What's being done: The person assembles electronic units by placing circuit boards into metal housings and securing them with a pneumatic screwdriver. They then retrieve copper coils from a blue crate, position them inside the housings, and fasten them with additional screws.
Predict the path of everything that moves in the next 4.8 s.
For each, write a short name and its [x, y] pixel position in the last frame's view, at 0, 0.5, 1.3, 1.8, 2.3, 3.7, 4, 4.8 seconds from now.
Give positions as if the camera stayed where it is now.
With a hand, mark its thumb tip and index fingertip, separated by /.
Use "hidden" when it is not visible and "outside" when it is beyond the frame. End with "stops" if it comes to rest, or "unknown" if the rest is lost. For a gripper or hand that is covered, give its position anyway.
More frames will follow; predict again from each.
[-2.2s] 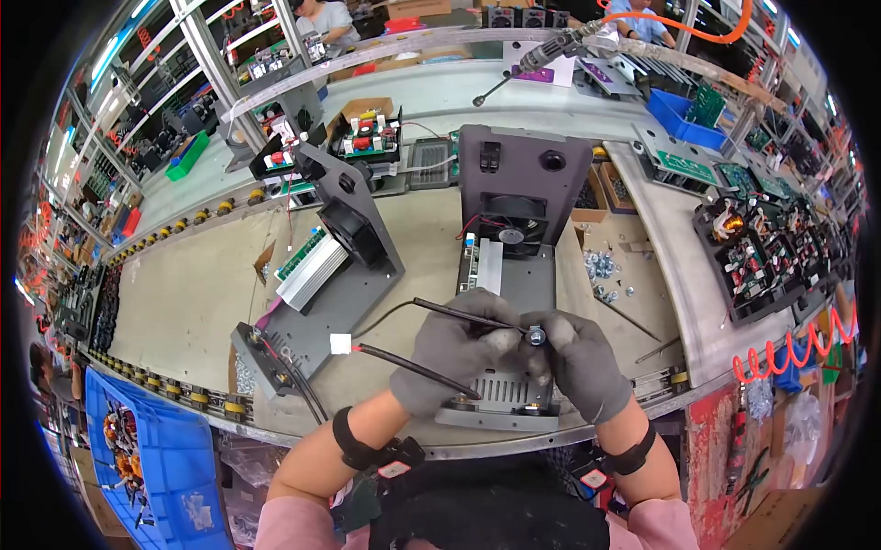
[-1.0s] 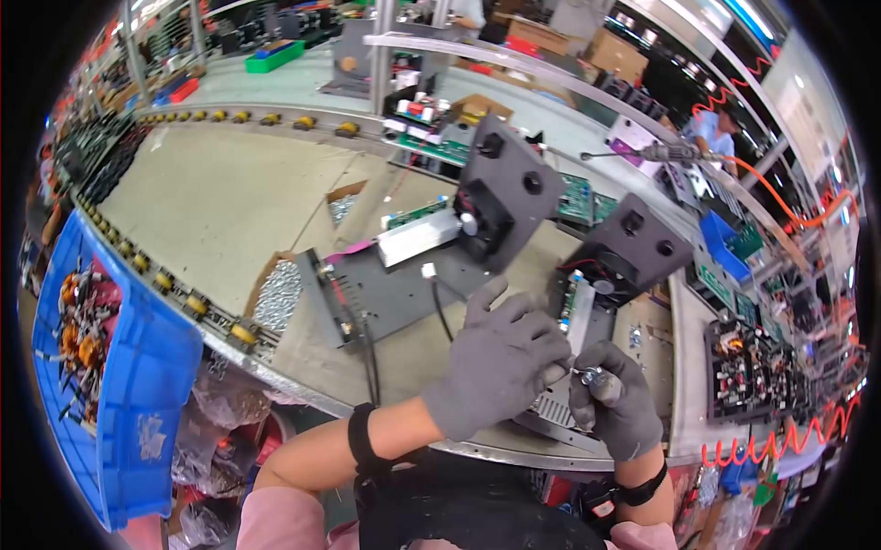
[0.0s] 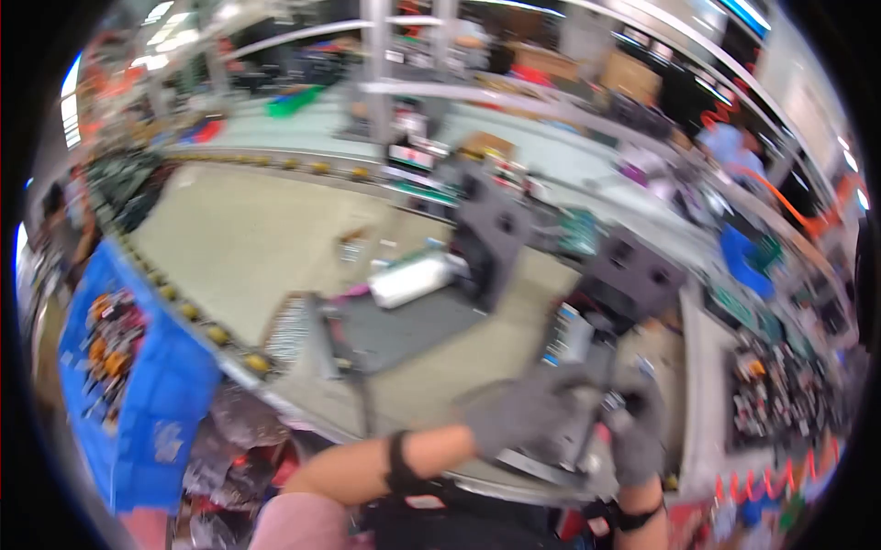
copper coil with leads: hidden hidden hidden hidden [68, 325] [469, 379] [472, 368] [466, 384]
black cable with white connector: [460, 388] [445, 380] [430, 405] hidden hidden [536, 337] [572, 382] [547, 349]
silver bolt with washer: [613, 401] hidden hidden hidden hidden [597, 423] [585, 424] [579, 407]
left hand: [587, 402]/[589, 390] [578, 389]/[574, 383] [568, 377]/[564, 367] unknown
right hand: [610, 413]/[612, 387] [591, 419]/[607, 401] [579, 403]/[583, 379] unknown

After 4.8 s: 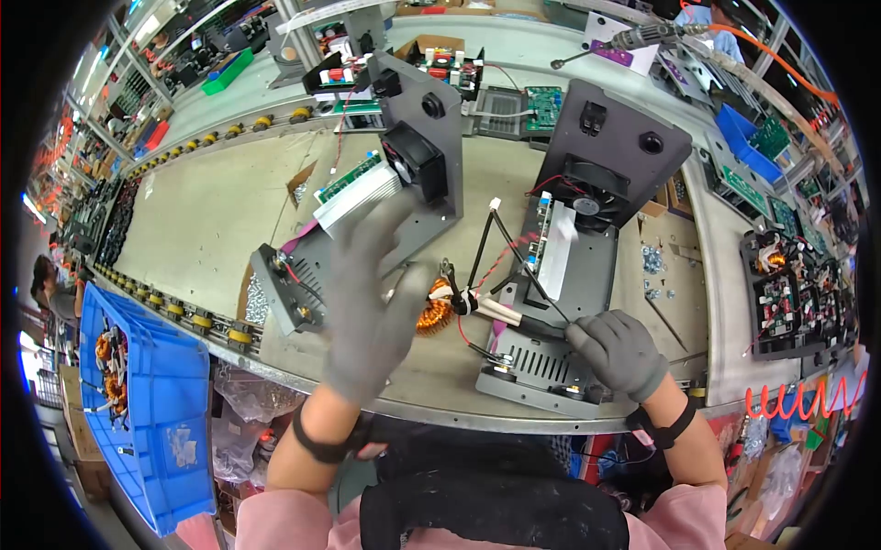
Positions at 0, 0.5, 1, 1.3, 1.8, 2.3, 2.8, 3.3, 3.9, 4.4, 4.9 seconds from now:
copper coil with leads: [432, 308] [412, 353] [381, 283] [438, 339] [427, 351] [425, 351] [424, 350] [427, 348] [439, 335] [697, 318] [699, 310]
black cable with white connector: [512, 250] [468, 288] [400, 344] [481, 276] [481, 280] [477, 283] [476, 284] [478, 282] [476, 292] stops
silver bolt with washer: [555, 330] [509, 312] [666, 238] [576, 370] [579, 380] [578, 380] [577, 384] [580, 380] [577, 381] hidden hidden
left hand: [426, 270]/[416, 217] [440, 376]/[465, 350] [367, 334]/[335, 231] [453, 351]/[432, 304] [448, 357]/[441, 321] [458, 373]/[432, 306] [448, 390]/[396, 287] [452, 377]/[434, 323] [446, 361]/[441, 315] [677, 346]/[676, 234] [534, 383]/[543, 369]
right hand: [585, 353]/[572, 330] [520, 335]/[503, 274] [655, 267]/[644, 225] [587, 378]/[579, 361] [590, 380]/[579, 365] [577, 383]/[573, 366] [574, 382]/[577, 373] [584, 372]/[574, 354] [583, 381]/[580, 375] [627, 392]/[625, 306] [608, 376]/[623, 356]

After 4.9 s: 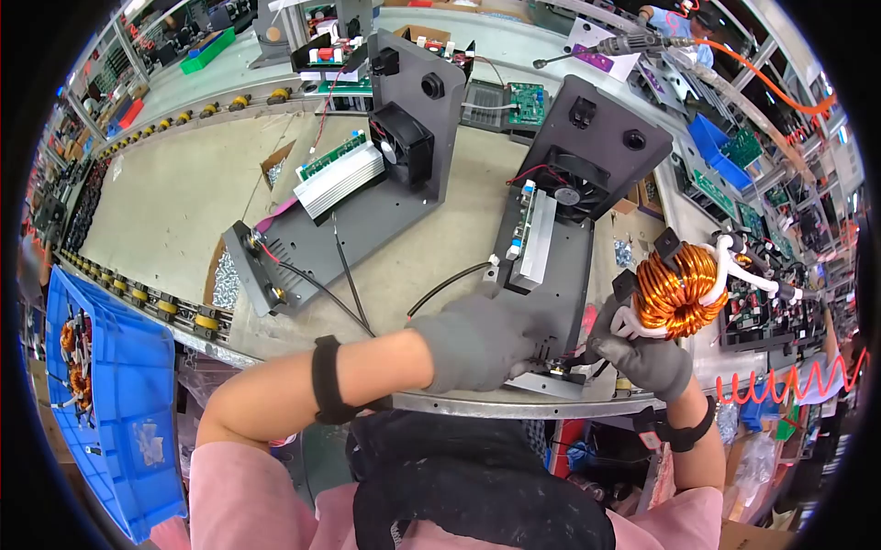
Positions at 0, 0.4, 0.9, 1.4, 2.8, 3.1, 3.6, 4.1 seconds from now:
gray metal housing with fan: [564, 231] [564, 231] [564, 231] [564, 231] [564, 231] [573, 268] [579, 256] [644, 208]
copper coil with leads: [677, 291] [598, 316] [644, 310] [536, 326] [567, 328] [566, 336] [558, 289] [643, 256]
black cable with white connector: [447, 283] [447, 283] [447, 283] [437, 348] [577, 268] stops
left hand: [519, 363]/[525, 350] [501, 359]/[501, 352] [557, 363]/[552, 346] [525, 417]/[544, 381] [558, 346]/[562, 310] [556, 357]/[562, 312] [543, 284]/[541, 233] [498, 297]/[505, 253]
right hand: [592, 355]/[605, 335] [594, 363]/[596, 341] [594, 364]/[598, 339] [591, 352]/[587, 336] [569, 380]/[612, 298] [558, 397]/[588, 346] [574, 369]/[577, 324] [630, 285]/[626, 277]

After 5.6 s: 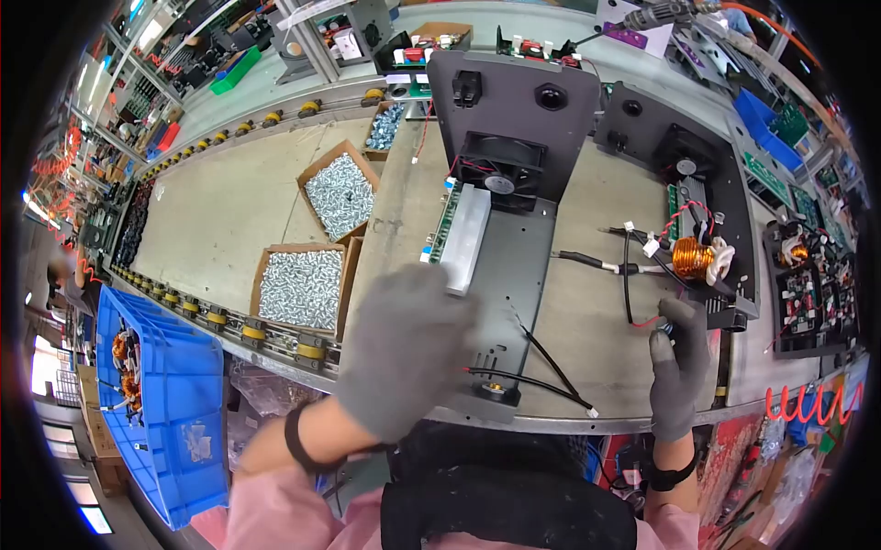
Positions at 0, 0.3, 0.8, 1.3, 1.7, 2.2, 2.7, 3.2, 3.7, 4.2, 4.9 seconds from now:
copper coil with leads: hidden hidden hidden hidden hidden hidden [157, 414] [107, 399] [71, 394] [130, 469] hidden
black cable with white connector: [551, 366] [562, 369] [304, 315] [348, 350] [367, 291] [358, 400] [382, 386] [373, 394] [345, 410] [344, 353] [263, 412]
silver bolt with washer: [665, 327] [684, 341] [511, 299] [436, 301] [544, 253] hidden hidden hidden hidden [416, 280] [379, 306]
left hand: [466, 332]/[474, 318] [505, 327]/[507, 324] [394, 272]/[411, 269] [420, 293]/[428, 275] [283, 310]/[327, 313] [119, 354]/[121, 338] [155, 390]/[157, 397] [47, 368]/[57, 370] unknown
right hand: [660, 338]/[665, 313] [681, 354]/[686, 325] [530, 312]/[518, 280] [447, 292]/[421, 296] [537, 270]/[522, 251] [429, 377]/[423, 356] [442, 369]/[443, 346] [432, 358]/[425, 337] [428, 343]/[424, 310] [415, 298]/[404, 276] [381, 319]/[356, 307]

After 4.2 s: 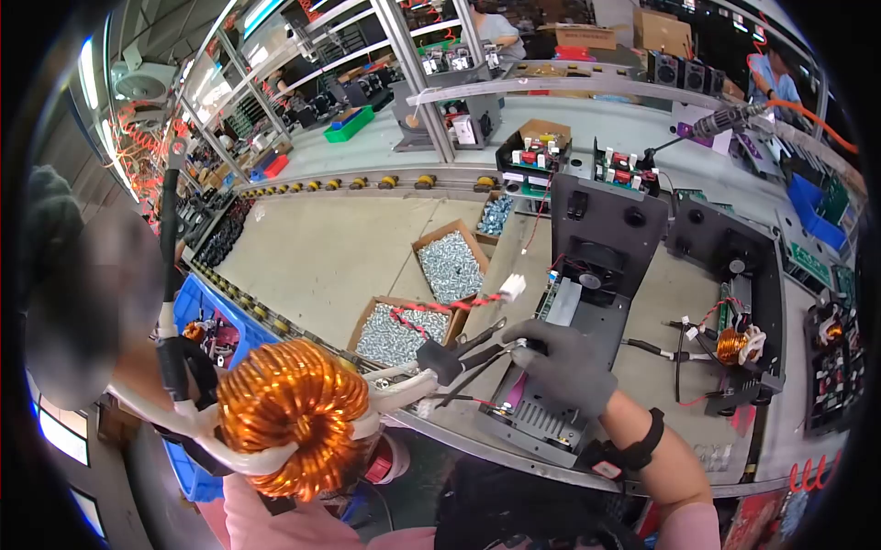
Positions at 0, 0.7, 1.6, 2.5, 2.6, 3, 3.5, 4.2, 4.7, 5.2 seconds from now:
copper coil with leads: [292, 417] [236, 381] [351, 328] [435, 361] [431, 365] [427, 374] [427, 374] [426, 371] [450, 347] [591, 328]
black cable with white connector: [461, 385] [418, 401] [382, 359] [548, 467] [548, 469] [555, 468] [556, 465] [557, 467] [530, 451] [530, 451]
silver bolt with washer: [520, 344] [508, 352] [541, 283] [563, 433] stops
right hand: [518, 356]/[511, 340] [510, 358]/[488, 350] [542, 286]/[531, 275] [578, 436]/[561, 421] [577, 433]/[562, 421] [557, 433]/[560, 427] [568, 435]/[568, 427] [566, 430]/[560, 404] [600, 356]/[612, 320] [592, 387]/[576, 374]

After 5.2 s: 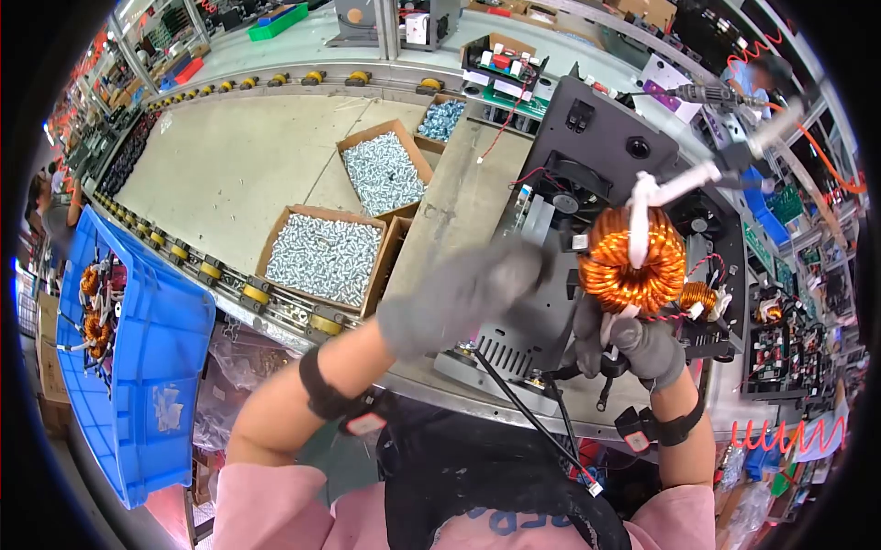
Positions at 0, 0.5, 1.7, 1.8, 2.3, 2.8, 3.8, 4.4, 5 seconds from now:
gray metal housing with fan: [557, 241] [557, 241] [557, 241] [557, 241] [557, 241] [557, 234] [492, 223] stops
copper coil with leads: [632, 261] [532, 327] [545, 340] [536, 332] [538, 327] [549, 324] [432, 233] stops
red and black pneumatic screwdriver: hidden hidden hidden hidden hidden hidden hidden [704, 482] [639, 457]
left hand: [533, 293]/[540, 264] [531, 393]/[555, 361] [529, 347]/[552, 303] [535, 332]/[553, 301] [522, 347]/[540, 298] [518, 352]/[546, 297] [299, 228]/[289, 226] [269, 209]/[278, 201] [277, 233]/[292, 232]
right hand: [623, 333]/[574, 312] [546, 375]/[566, 362] [606, 323]/[611, 293] [514, 388]/[529, 363] [633, 185]/[636, 172] [610, 204]/[620, 186] [601, 410]/[610, 394] [696, 510]/[690, 499] [638, 461]/[646, 436]

